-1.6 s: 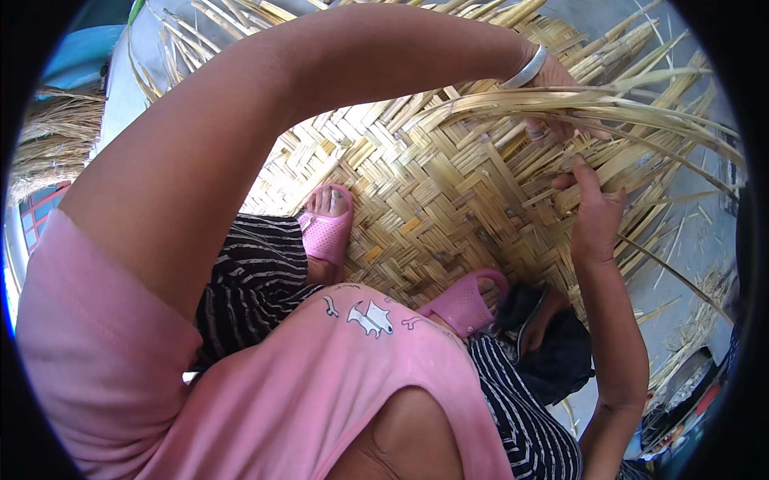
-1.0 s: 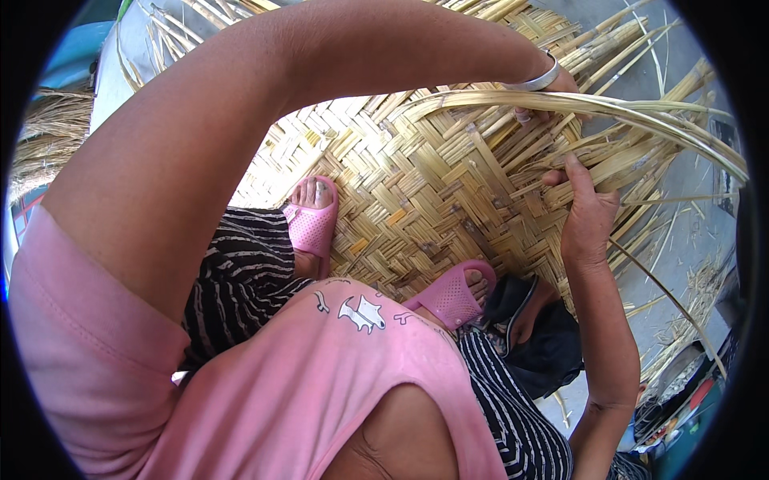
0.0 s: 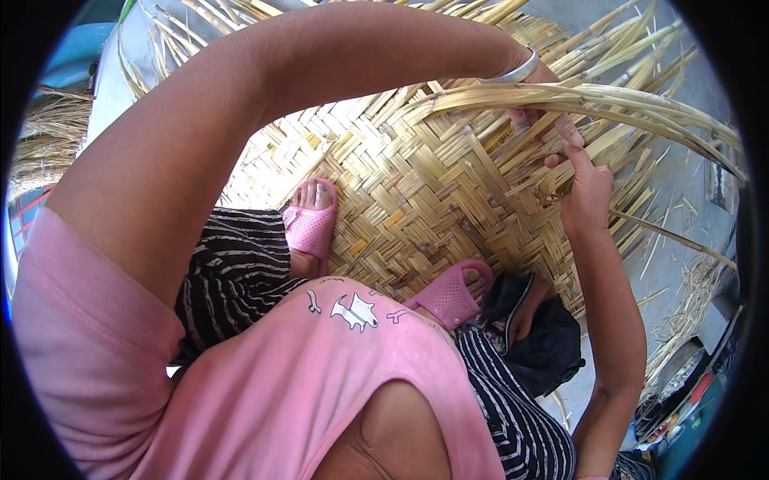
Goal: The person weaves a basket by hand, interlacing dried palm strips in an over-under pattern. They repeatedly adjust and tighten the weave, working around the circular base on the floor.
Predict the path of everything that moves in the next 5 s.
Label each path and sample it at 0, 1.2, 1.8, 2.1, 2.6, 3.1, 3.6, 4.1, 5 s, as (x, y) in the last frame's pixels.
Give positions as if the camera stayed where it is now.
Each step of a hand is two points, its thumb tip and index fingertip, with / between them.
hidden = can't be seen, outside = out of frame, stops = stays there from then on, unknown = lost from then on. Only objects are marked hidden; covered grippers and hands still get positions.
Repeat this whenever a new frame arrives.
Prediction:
bunch of dried palm strips: (571, 98) (528, 61) (512, 57) (498, 60) (498, 60) (498, 60) (498, 60) (511, 63) (493, 58)
bunch of dried palm strips: (615, 146) (615, 149) (609, 123) (607, 124) (608, 125) (608, 124) (605, 120) (558, 111) (578, 97)
left hand: (580, 129)/(561, 133) (537, 66)/(536, 71) (485, 43)/(478, 45) (448, 44)/(443, 44) (451, 46)/(447, 40) (439, 61)/(422, 45) (435, 64)/(418, 47) (527, 32)/(526, 26) (520, 90)/(494, 62)
right hand: (569, 141)/(567, 131) (583, 134)/(569, 138) (574, 118)/(557, 119) (571, 118)/(556, 119) (573, 119)/(559, 122) (574, 118)/(557, 121) (567, 116)/(552, 117) (530, 106)/(524, 104) (537, 115)/(533, 112)

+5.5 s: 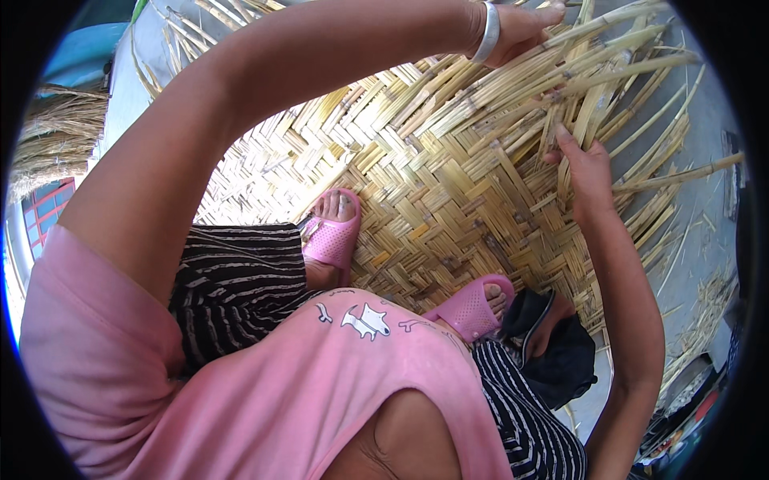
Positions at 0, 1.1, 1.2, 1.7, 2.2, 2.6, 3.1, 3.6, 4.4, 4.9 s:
bunch of dried palm strips: (529, 72) (502, 78) (502, 78) (502, 78) (515, 91) (563, 94) (578, 108) (591, 109) (629, 120) (611, 107)
bunch of dried palm strips: (592, 108) (614, 113) (617, 114) (627, 130) (630, 137) (641, 151) (644, 163) (651, 178) (640, 156) (621, 141)
left hand: (574, 44)/(577, 63) (438, 52)/(430, 56) (434, 55)/(426, 61) (537, 85)/(527, 69) (557, 100)/(524, 74) (587, 59)/(589, 82) (600, 145)/(581, 145) (625, 132)/(613, 135) (626, 132)/(615, 134) (597, 123)/(589, 117)
right hand: (560, 126)/(556, 126) (581, 126)/(566, 126) (583, 129)/(568, 129) (600, 139)/(580, 137) (606, 146)/(588, 143) (612, 146)/(591, 142) (613, 152)/(596, 148) (624, 160)/(606, 158) (611, 156)/(604, 144) (597, 141)/(589, 126)

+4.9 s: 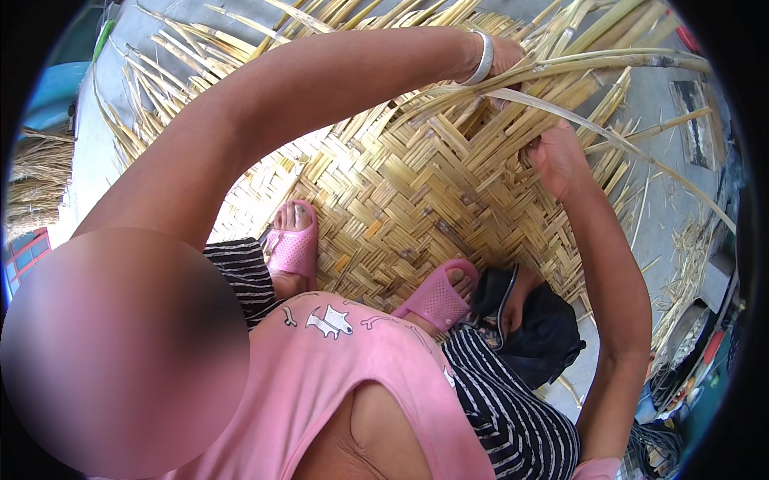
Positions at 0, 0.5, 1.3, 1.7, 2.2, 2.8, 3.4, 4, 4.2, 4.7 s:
bunch of dried palm strips: (529, 72) (519, 69) (511, 67) (505, 69) (494, 59) (446, 66) stops
bunch of dried palm strips: (553, 106) (546, 107) (546, 111) (541, 109) (549, 107) (548, 106) (573, 122) (580, 130) (582, 135) (574, 136)
left hand: (528, 95)/(519, 92) (529, 85)/(521, 95) (508, 79)/(508, 86) (502, 83)/(505, 87) (498, 59)/(500, 62) (473, 29)/(469, 34) (414, 73)/(395, 85) (433, 51)/(409, 42) (418, 60)/(396, 52) (397, 70)/(375, 56)
right hand: (528, 111)/(520, 99) (542, 114)/(531, 107) (525, 113)/(519, 102) (520, 116)/(515, 102) (534, 121)/(530, 106) (538, 120)/(533, 102) (552, 125)/(550, 125) (558, 136)/(557, 137) (557, 137)/(555, 142) (551, 140)/(546, 134)

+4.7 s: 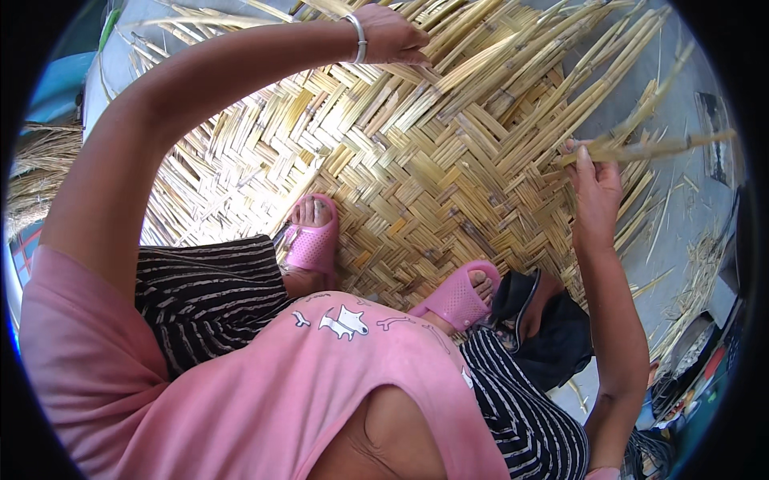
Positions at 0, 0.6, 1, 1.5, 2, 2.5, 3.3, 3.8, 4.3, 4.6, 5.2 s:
bunch of dried palm strips: (487, 72) (484, 69) (488, 64) (491, 64) (503, 64) (510, 71) (498, 69) (505, 73) (493, 75) (484, 68) (494, 72)
bunch of dried palm strips: (607, 146) (603, 129) (601, 121) (600, 121) (605, 125) (606, 126) (605, 123) (606, 122) (604, 121) stops
left hand: (425, 61)/(402, 44) (489, 77)/(472, 65) (474, 78)/(471, 62) (475, 66)/(474, 56) (520, 40)/(501, 48) (487, 59)/(490, 43) (465, 70)/(463, 66) (461, 73)/(455, 64) (454, 57)/(451, 51) (451, 64)/(445, 54) (489, 77)/(479, 59)
right hand: (584, 148)/(579, 141) (576, 131)/(567, 125) (574, 128)/(565, 122) (572, 129)/(564, 123) (575, 133)/(567, 123) (576, 133)/(567, 122) (575, 132)/(566, 121) stops

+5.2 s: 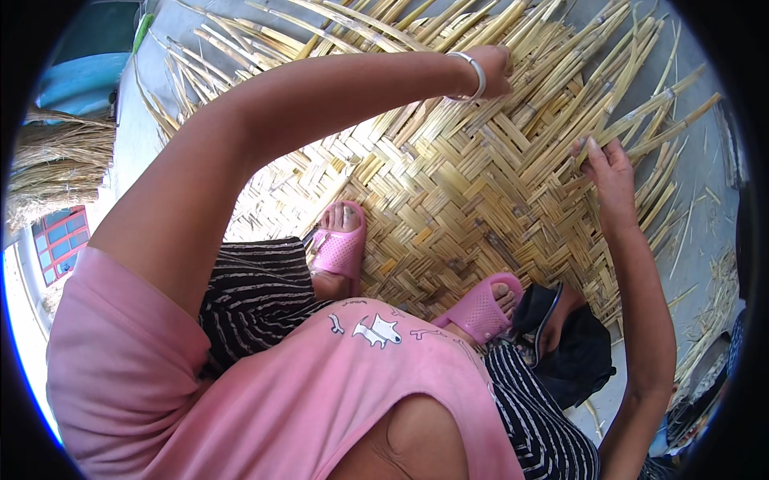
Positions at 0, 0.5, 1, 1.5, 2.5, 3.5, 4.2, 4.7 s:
bunch of dried palm strips: (511, 82) (507, 87) (520, 88) (551, 79) (564, 53) (559, 66) (555, 60) (573, 67)
bunch of dried palm strips: (619, 127) (616, 132) (618, 132) (614, 131) (598, 103) (607, 98) (621, 100) (634, 115)
left hand: (511, 90)/(502, 73) (542, 92)/(514, 78) (572, 96)/(566, 101) (557, 91)/(549, 100) (565, 86)/(546, 81) (566, 104)/(551, 95) (574, 69)/(550, 48) (585, 105)/(583, 100)
right hand: (591, 139)/(583, 128) (594, 140)/(585, 131) (594, 140)/(585, 129) (590, 140)/(580, 131) (576, 114)/(576, 116) (591, 104)/(576, 103) (603, 105)/(577, 103) (608, 115)/(584, 111)

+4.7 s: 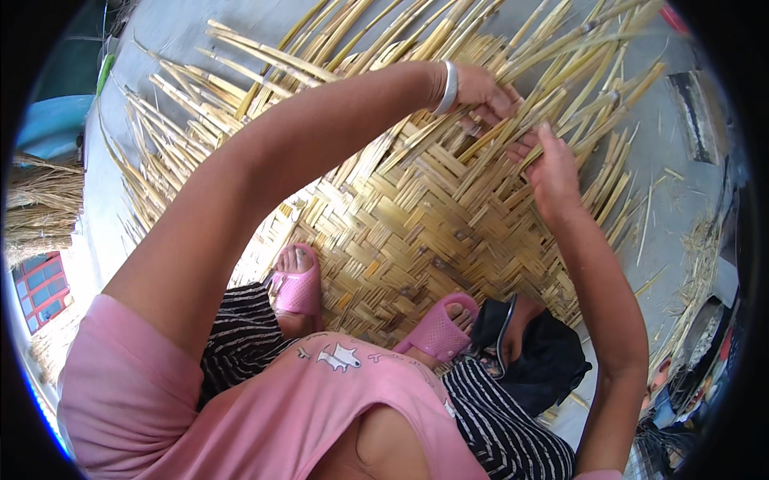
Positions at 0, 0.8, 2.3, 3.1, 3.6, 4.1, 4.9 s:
bunch of dried palm strips: (505, 78) (507, 86) (477, 92) (460, 101) stops
bunch of dried palm strips: (571, 118) (544, 119) (538, 110) (532, 136) stops
single dried palm strip: hidden hidden (400, 50) (358, 31) (369, 32) (359, 24) (322, 75)
left hand: (517, 117)/(517, 111) (523, 117)/(507, 121) (485, 46)/(479, 51) (413, 77)/(418, 65) (408, 83)/(414, 78) (432, 69)/(425, 61) (406, 116)/(385, 106)
right hand: (544, 121)/(519, 122) (515, 124)/(518, 128) (497, 152)/(498, 150) (542, 172)/(544, 165) (525, 170)/(538, 168) (514, 168)/(545, 164) (517, 184)/(550, 171)

